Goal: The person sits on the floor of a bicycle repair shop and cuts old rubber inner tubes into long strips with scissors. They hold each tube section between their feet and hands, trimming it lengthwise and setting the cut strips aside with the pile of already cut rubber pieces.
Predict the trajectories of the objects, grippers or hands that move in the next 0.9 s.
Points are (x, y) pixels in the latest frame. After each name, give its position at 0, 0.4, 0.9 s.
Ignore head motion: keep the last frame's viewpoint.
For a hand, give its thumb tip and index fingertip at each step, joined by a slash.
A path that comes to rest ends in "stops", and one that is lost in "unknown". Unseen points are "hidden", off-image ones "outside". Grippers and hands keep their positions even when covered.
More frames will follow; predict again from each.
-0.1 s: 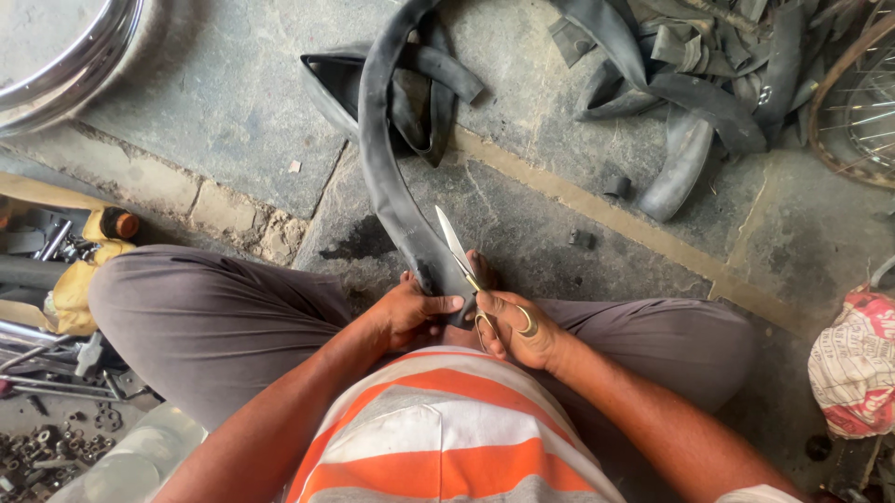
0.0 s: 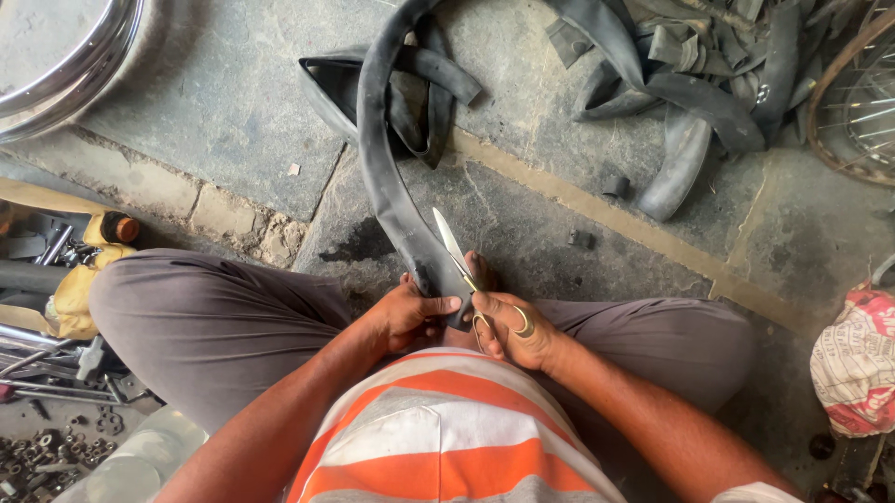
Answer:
left hand: (459, 301)/(461, 299) (415, 250)/(433, 268) (400, 214)/(403, 229)
right hand: (479, 297)/(480, 318) (471, 316)/(478, 324) (464, 299)/(459, 312)

